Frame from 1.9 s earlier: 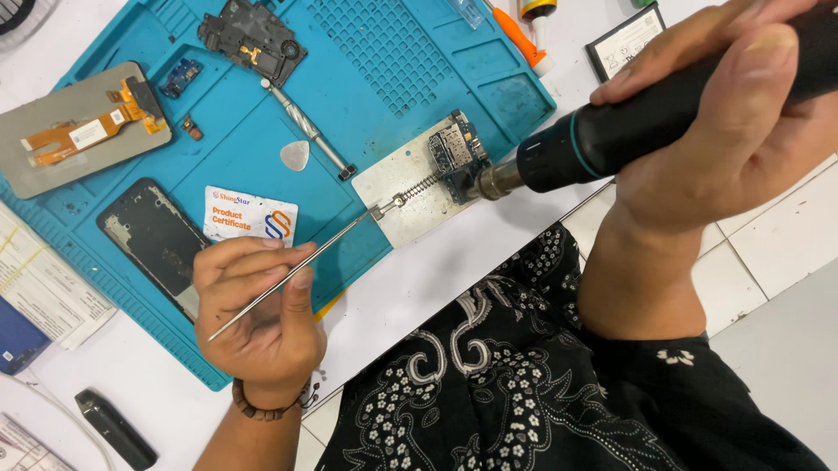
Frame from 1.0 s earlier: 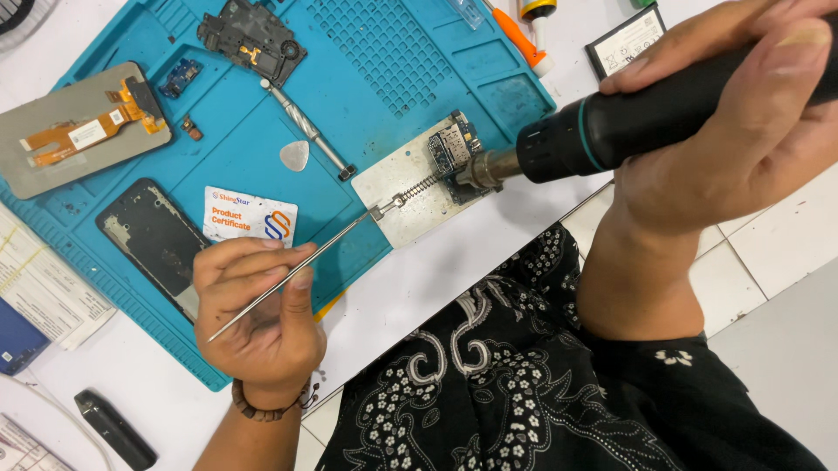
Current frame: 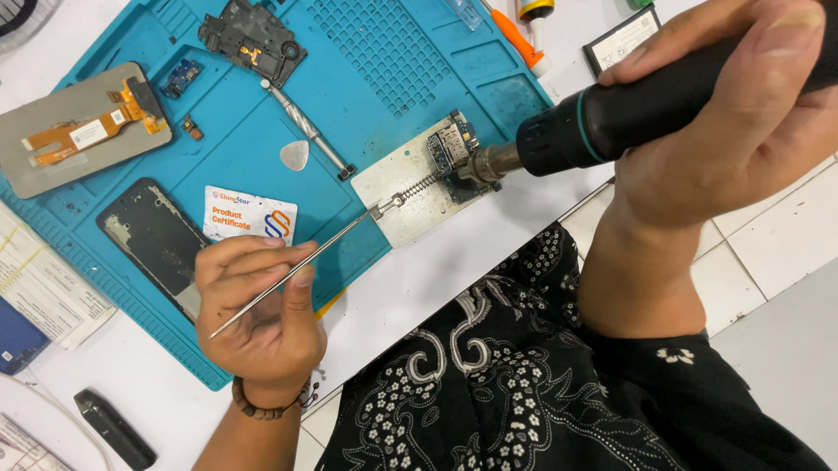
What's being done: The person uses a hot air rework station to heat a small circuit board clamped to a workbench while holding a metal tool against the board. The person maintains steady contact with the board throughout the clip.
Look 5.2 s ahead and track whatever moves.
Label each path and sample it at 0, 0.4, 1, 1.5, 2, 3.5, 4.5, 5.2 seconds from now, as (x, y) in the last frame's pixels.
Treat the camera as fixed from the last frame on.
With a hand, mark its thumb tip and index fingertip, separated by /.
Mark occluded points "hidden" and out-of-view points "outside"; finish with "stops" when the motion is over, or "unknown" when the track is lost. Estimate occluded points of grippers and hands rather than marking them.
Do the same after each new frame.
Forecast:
long metal tweezers: (291, 272) (292, 271) (292, 271) (291, 272) (294, 271) (294, 270) (296, 268) (356, 254)
left hand: (299, 263)/(282, 276) (299, 262)/(282, 275) (298, 262)/(280, 275) (300, 261)/(282, 275) (300, 260)/(283, 274) (301, 260)/(283, 274) (302, 260)/(286, 273) (361, 250)/(344, 260)
right hand: (794, 30)/(655, 70) (776, 34)/(697, 40) (783, 26)/(669, 61) (770, 29)/(689, 38) (783, 25)/(644, 74) (778, 21)/(670, 54) (774, 22)/(667, 55) (782, 39)/(739, 21)

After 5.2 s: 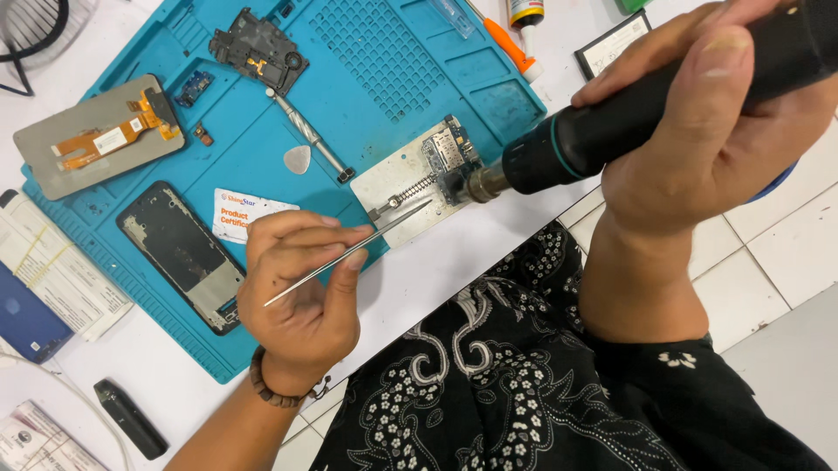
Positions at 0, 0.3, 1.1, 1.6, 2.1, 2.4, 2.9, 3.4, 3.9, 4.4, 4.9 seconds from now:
long metal tweezers: (348, 253) (367, 236) (367, 237) (368, 235) (368, 235) (367, 236) (365, 236) (368, 236) (365, 236) (362, 237) (355, 236)
left hand: (353, 249)/(337, 258) (371, 232)/(355, 240) (376, 230)/(359, 239) (376, 228)/(360, 238) (375, 227)/(358, 241) (374, 229)/(360, 240) (371, 229)/(356, 240) (376, 227)/(359, 242) (373, 228)/(357, 240) (371, 230)/(354, 240) (361, 230)/(344, 239)
right hand: (732, 42)/(700, 26) (733, 31)/(689, 27) (732, 37)/(622, 83) (720, 38)/(620, 75) (724, 38)/(621, 75) (723, 37)/(624, 79) (731, 37)/(638, 71) (720, 34)/(629, 70) stops

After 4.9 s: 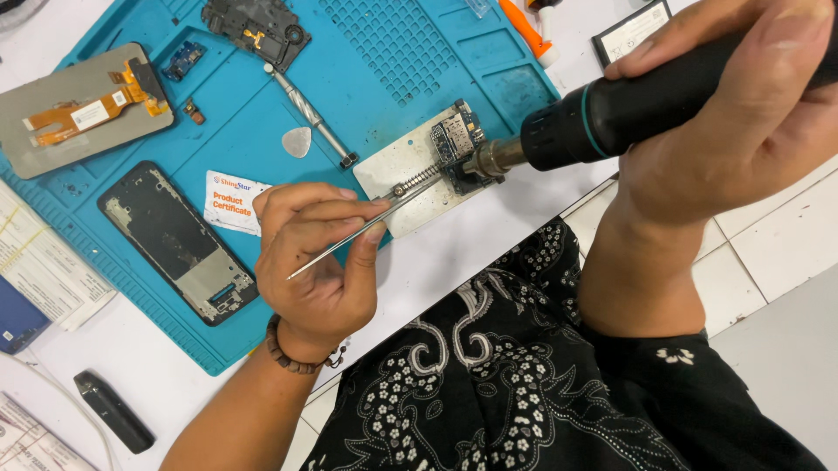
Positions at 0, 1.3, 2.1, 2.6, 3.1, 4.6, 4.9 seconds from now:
right hand: (805, 15)/(667, 60) (810, 12)/(680, 57) (801, 15)/(681, 45) (795, 9)/(679, 38) (789, 8)/(684, 37) (782, 22)/(653, 65) (784, 20)/(655, 65)

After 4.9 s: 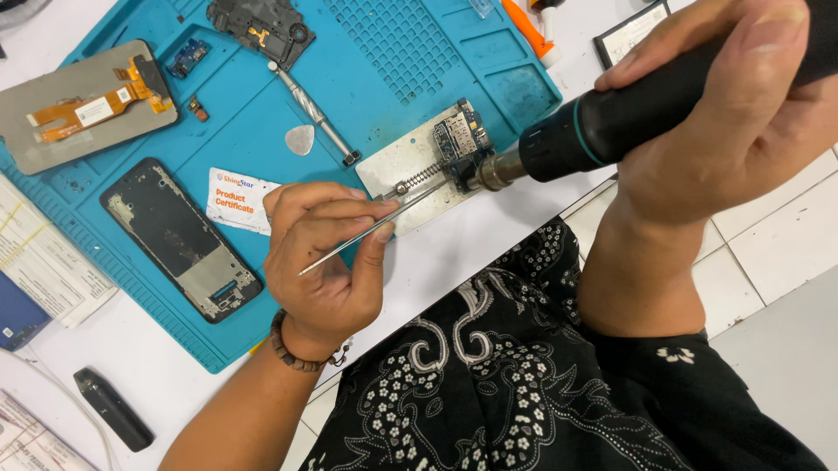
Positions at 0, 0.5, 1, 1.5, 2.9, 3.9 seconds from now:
right hand: (783, 19)/(656, 64) (781, 21)/(661, 59) (785, 24)/(660, 59) (779, 18)/(653, 65) (785, 12)/(664, 58) (786, 17)/(676, 49)

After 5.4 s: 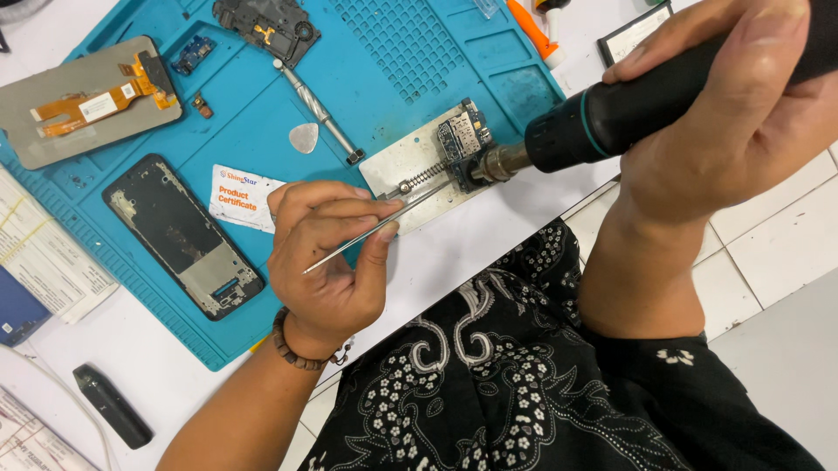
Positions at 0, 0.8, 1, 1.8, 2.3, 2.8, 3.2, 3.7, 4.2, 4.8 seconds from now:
right hand: (783, 13)/(678, 47) (798, 10)/(685, 47) (799, 9)/(676, 56) (798, 12)/(684, 51) (794, 17)/(681, 48) (798, 7)/(682, 47) (804, 10)/(688, 47) (796, 8)/(676, 56) (791, 16)/(676, 52) (803, 21)/(680, 67)

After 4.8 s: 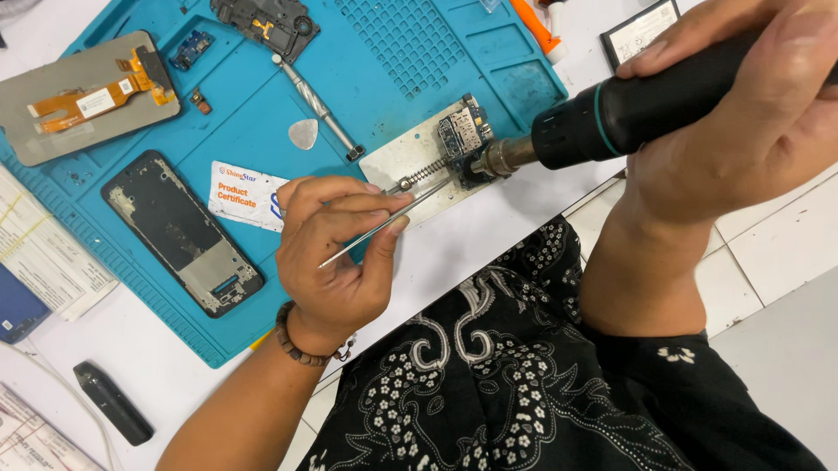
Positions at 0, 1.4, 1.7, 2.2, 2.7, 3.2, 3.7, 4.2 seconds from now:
black hot air gun: (669, 98) (679, 94) (667, 100) (674, 97) (667, 97) (659, 91) (654, 88) (652, 92)
long metal tweezers: (386, 222) (385, 222) (388, 222) (389, 222) (371, 222) stops
left hand: (394, 215)/(376, 228) (393, 213)/(376, 228) (395, 214)/(377, 228) (396, 214)/(380, 230) (376, 216)/(357, 230) (374, 213)/(354, 224) stops
right hand: (816, 12)/(686, 61) (823, 13)/(686, 59) (808, 16)/(679, 58) (807, 21)/(685, 57) (810, 19)/(689, 53) (799, 15)/(679, 54) (784, 11)/(666, 62) (781, 10)/(665, 56)

